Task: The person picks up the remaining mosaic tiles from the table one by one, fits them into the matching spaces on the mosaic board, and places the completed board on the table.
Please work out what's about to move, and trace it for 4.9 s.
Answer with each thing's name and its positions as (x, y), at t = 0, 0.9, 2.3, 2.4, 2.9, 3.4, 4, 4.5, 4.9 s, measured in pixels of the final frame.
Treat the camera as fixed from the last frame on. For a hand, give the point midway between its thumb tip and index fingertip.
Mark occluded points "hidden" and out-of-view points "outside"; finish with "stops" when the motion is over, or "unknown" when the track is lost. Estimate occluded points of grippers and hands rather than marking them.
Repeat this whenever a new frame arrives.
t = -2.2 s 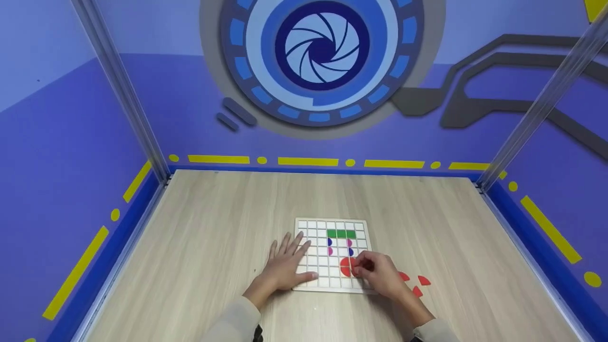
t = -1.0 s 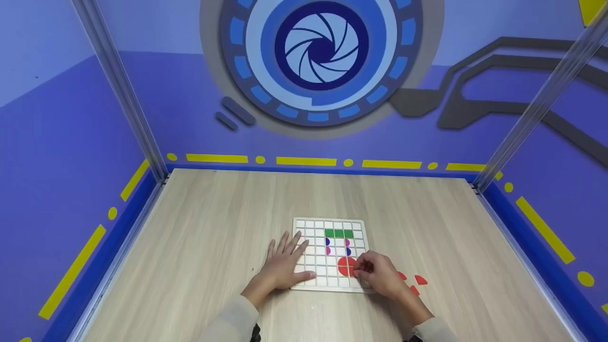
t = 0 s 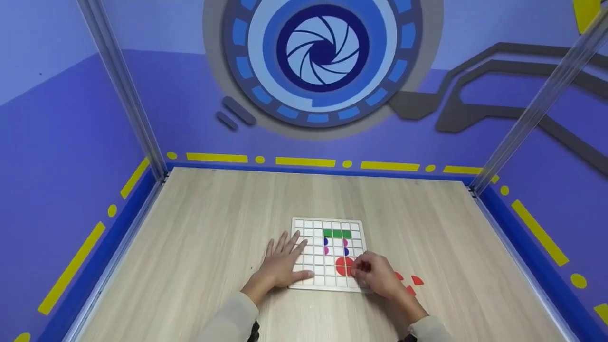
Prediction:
red quarter-circle tile: (398, 276) (398, 276) (397, 276) (396, 276) (396, 275) (395, 276) (380, 262) (347, 257) (332, 257)
right hand: (356, 273) (354, 274) (398, 277) (398, 278) (396, 278) (396, 277) (382, 264) (349, 260) (337, 258)

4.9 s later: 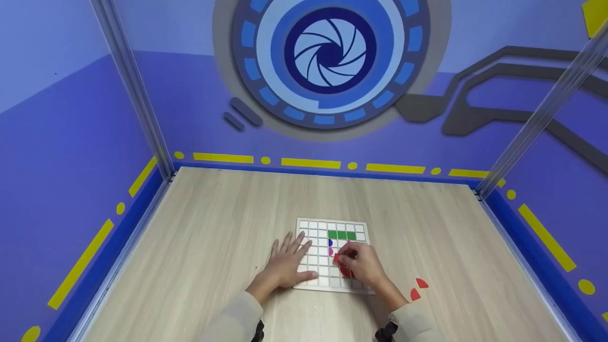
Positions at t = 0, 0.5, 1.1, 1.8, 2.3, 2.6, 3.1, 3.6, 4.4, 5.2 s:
red quarter-circle tile: (422, 283) (422, 283) (422, 283) (422, 283) (422, 283) (422, 283) (421, 280) (423, 281) (423, 277) (370, 245)
right hand: (342, 259) (338, 259) (336, 262) (342, 260) (393, 261) (413, 270) (422, 283) (423, 284) (421, 279) (373, 245)

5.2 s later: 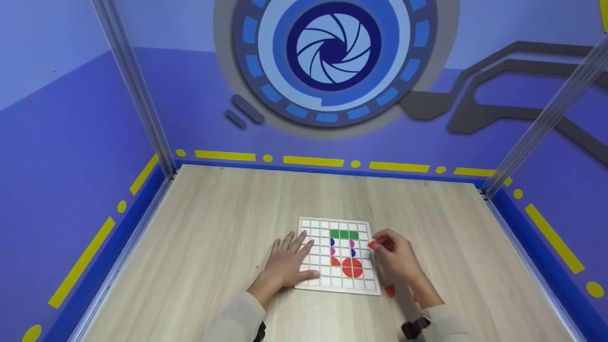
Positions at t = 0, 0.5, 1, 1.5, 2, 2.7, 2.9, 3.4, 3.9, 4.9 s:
red quarter-circle tile: (372, 245) (335, 246) (324, 252) stops
red quarter-circle tile: (390, 291) (390, 291) (390, 291) (390, 291) (390, 291) (390, 291) (391, 292) (391, 290) (390, 289) (352, 260)
right hand: (376, 245) (342, 246) (329, 250) (329, 255) (337, 252) (388, 277) (391, 285) (392, 289) (393, 292) (354, 261)

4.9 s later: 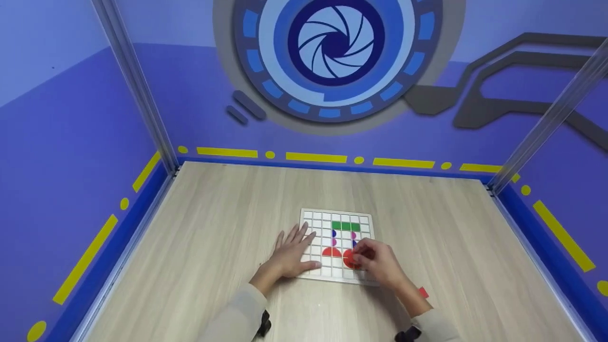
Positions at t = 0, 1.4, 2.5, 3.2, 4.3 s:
red quarter-circle tile: (355, 257) (336, 260) stops
right hand: (357, 258) (341, 260) (355, 260) (416, 286) (420, 292)

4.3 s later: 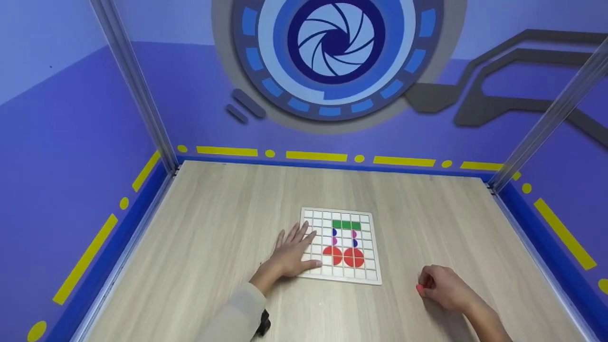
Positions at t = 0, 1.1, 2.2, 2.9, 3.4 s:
red quarter-circle tile: (420, 288) (329, 254) stops
right hand: (421, 291) (333, 255) stops

